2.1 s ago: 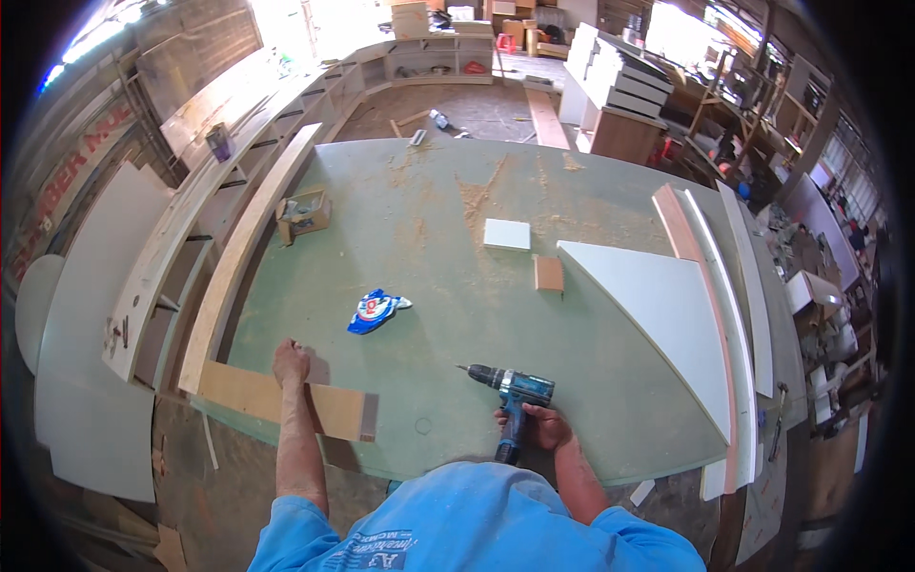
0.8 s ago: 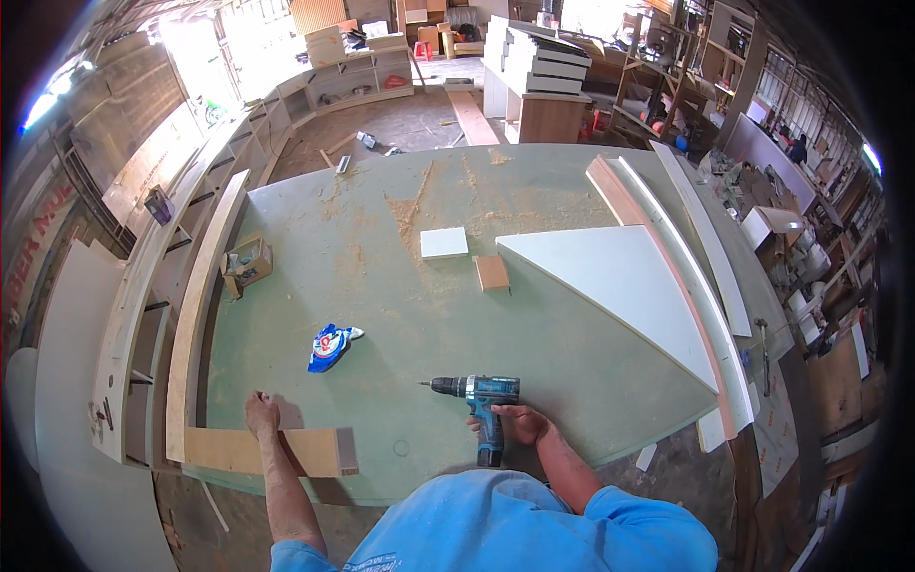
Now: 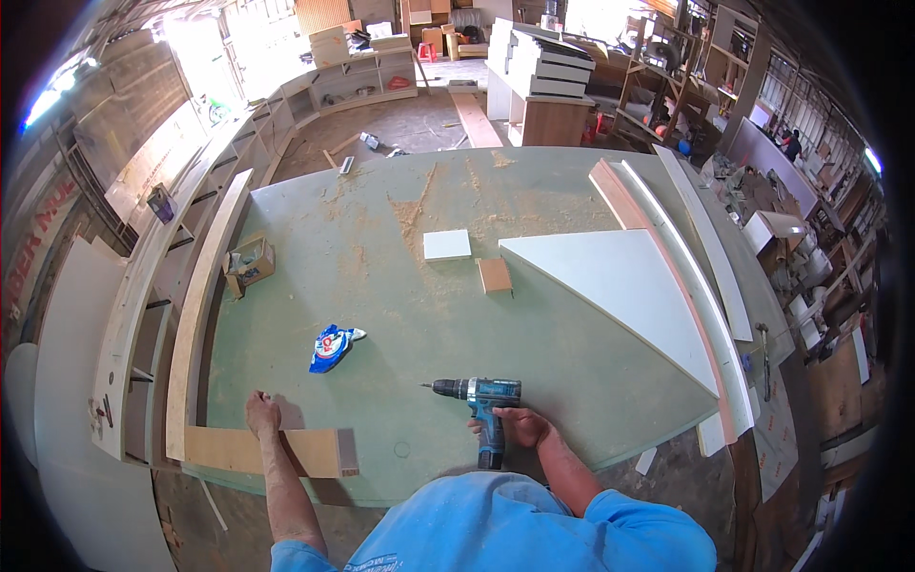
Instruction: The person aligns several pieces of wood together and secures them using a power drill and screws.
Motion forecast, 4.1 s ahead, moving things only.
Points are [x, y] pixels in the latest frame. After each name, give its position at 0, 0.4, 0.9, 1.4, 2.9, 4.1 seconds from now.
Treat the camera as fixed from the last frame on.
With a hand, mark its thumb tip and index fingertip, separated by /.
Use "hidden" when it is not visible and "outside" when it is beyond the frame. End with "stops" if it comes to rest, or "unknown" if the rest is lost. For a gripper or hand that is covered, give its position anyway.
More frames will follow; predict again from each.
blue cordless drill: [488, 396] [487, 397] [487, 397] [487, 397] [492, 397] [255, 469]
left hand: [265, 395]/[264, 396] [266, 395]/[263, 396] [266, 395]/[264, 397] [265, 396]/[262, 396] [272, 447]/[279, 445] [232, 517]/[240, 516]
right hand: [497, 410]/[475, 410] [498, 409]/[476, 410] [498, 409]/[477, 410] [498, 409]/[476, 410] [497, 398]/[482, 404] [259, 490]/[254, 452]

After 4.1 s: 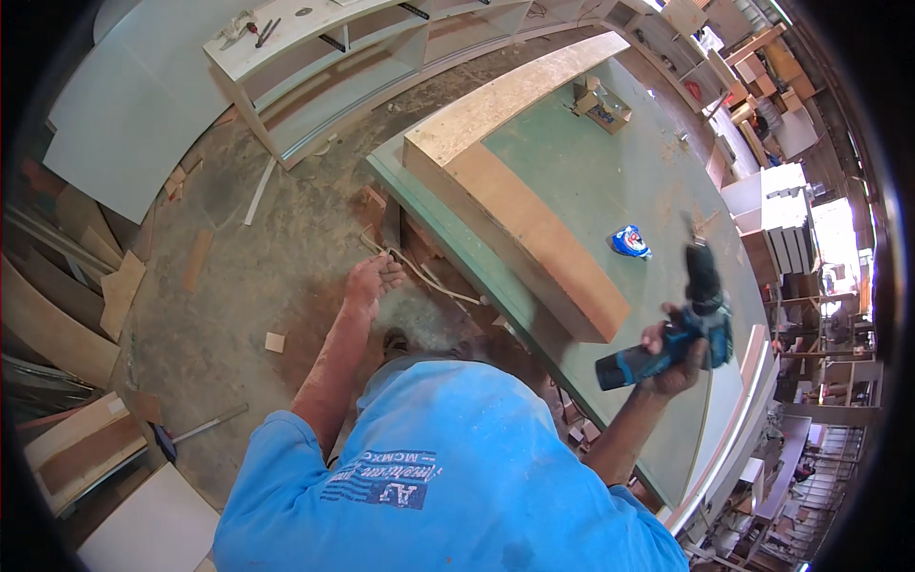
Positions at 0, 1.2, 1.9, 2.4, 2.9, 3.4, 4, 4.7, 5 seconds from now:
blue cordless drill: [692, 326] [607, 261] [570, 293] [549, 269] [525, 213] [510, 183] [505, 173] [505, 151] [498, 122]
left hand: [383, 253]/[391, 258] [396, 198]/[401, 208] [411, 207]/[413, 217] [396, 197]/[399, 204] [409, 145]/[406, 150] [421, 153]/[416, 152] [419, 154]/[417, 152] [468, 125]/[457, 132] [471, 127]/[461, 134]
right hand: [703, 349]/[680, 305] [595, 264]/[599, 248] [555, 294]/[566, 279] [531, 276]/[547, 261] [510, 217]/[525, 202] [488, 191]/[500, 181] [482, 183]/[495, 175] [483, 161]/[495, 153] [473, 138]/[479, 135]

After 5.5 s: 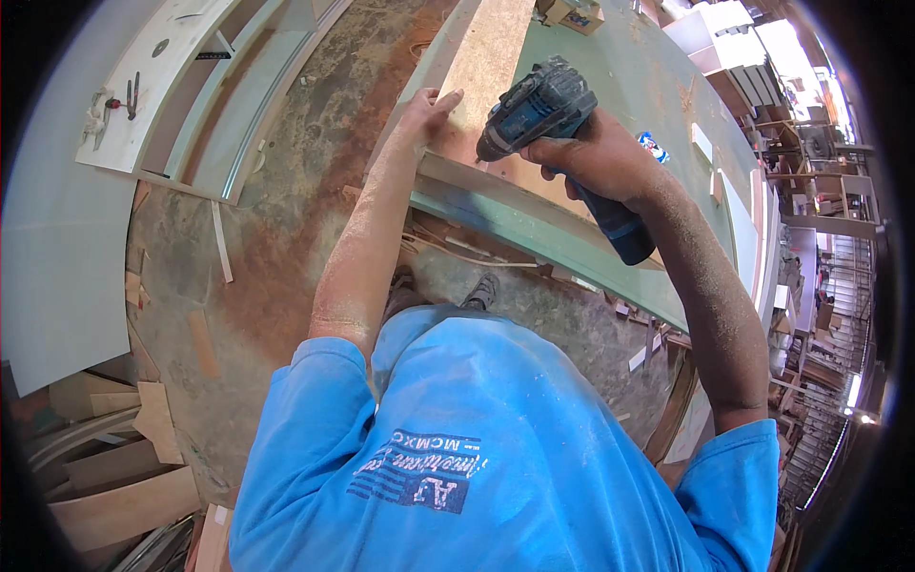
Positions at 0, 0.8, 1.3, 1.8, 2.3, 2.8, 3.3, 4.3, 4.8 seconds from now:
blue cordless drill: [549, 123] [555, 118] [557, 115] [558, 117] [561, 119] [550, 113] [568, 126] [579, 142] [581, 144]
left hand: [467, 88]/[438, 93] [456, 140]/[450, 121] [479, 161]/[474, 151] stops
right hand: [530, 151]/[532, 142] [538, 151]/[535, 136] [541, 148]/[536, 129] [541, 151]/[537, 130] [546, 157]/[543, 136] [538, 156]/[535, 132] [550, 165]/[547, 142] [562, 170]/[557, 151] [560, 170]/[558, 149]

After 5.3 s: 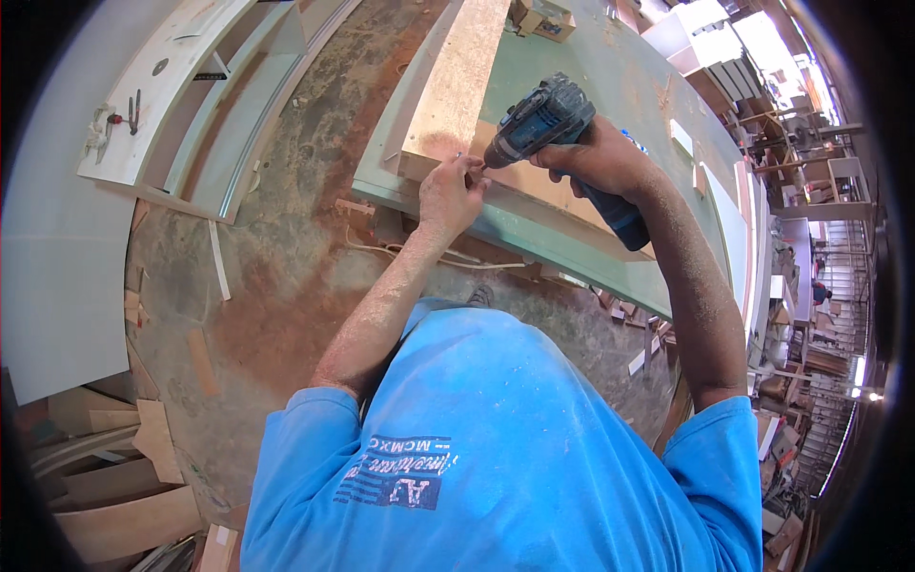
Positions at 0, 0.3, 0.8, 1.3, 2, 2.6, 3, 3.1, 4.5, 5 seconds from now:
blue cordless drill: [550, 126] [555, 125] [616, 160] [645, 206] [638, 200] [643, 197] [642, 195] [642, 197] [702, 282] [694, 300]
short tan and white wooden panel: [550, 187] [550, 187] [550, 187] [550, 187] [550, 187] [550, 187] [550, 187] [550, 187] [553, 210] [551, 199]
left hand: [486, 183]/[477, 166] [483, 173]/[479, 165] [480, 173]/[475, 164] [525, 157]/[515, 142] [551, 193]/[554, 177] [554, 212]/[559, 198] [554, 211]/[558, 201] [554, 212]/[557, 201] [552, 206]/[530, 197] [551, 185]/[527, 167]
right hand: [535, 162]/[533, 140] [544, 159]/[537, 141] [603, 187]/[600, 167] [634, 222]/[633, 212] [622, 220]/[625, 209] [628, 220]/[627, 205] [635, 220]/[632, 207] [635, 220]/[632, 207] [700, 281]/[697, 275] [693, 297]/[688, 294]

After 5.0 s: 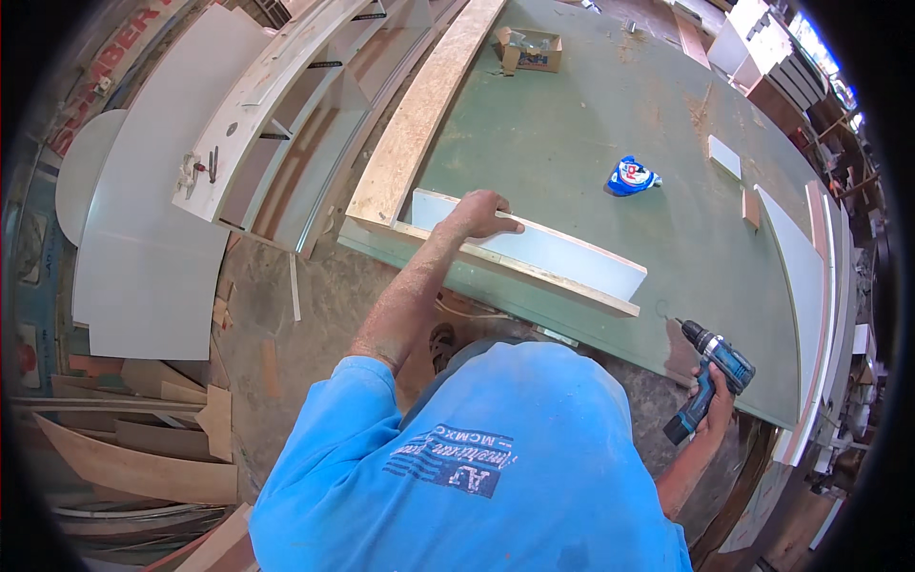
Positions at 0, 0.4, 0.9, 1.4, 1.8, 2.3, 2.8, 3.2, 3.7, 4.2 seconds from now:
blue cordless drill: [718, 369] [720, 365] [725, 324] [619, 231] [471, 236] [448, 318] [442, 398] [387, 366] [280, 340] [243, 313]
short tan and white wooden panel: [532, 247] [546, 224] [529, 202] stops
left hand: [520, 232]/[502, 215] [534, 203]/[516, 190] [480, 221]/[472, 217] [378, 236]/[365, 234] [344, 209]/[359, 208] [362, 230]/[385, 227] [356, 216]/[380, 216] [377, 160]/[387, 154] [422, 242]/[435, 225] [436, 229]/[445, 217]
right hand: [714, 365]/[713, 360] [717, 363]/[712, 360] [724, 329]/[718, 322] [615, 248]/[614, 226] [453, 252]/[475, 232] [423, 331]/[459, 309] [422, 400]/[453, 389] [373, 355]/[406, 362] [272, 323]/[296, 340] [246, 289]/[253, 301]

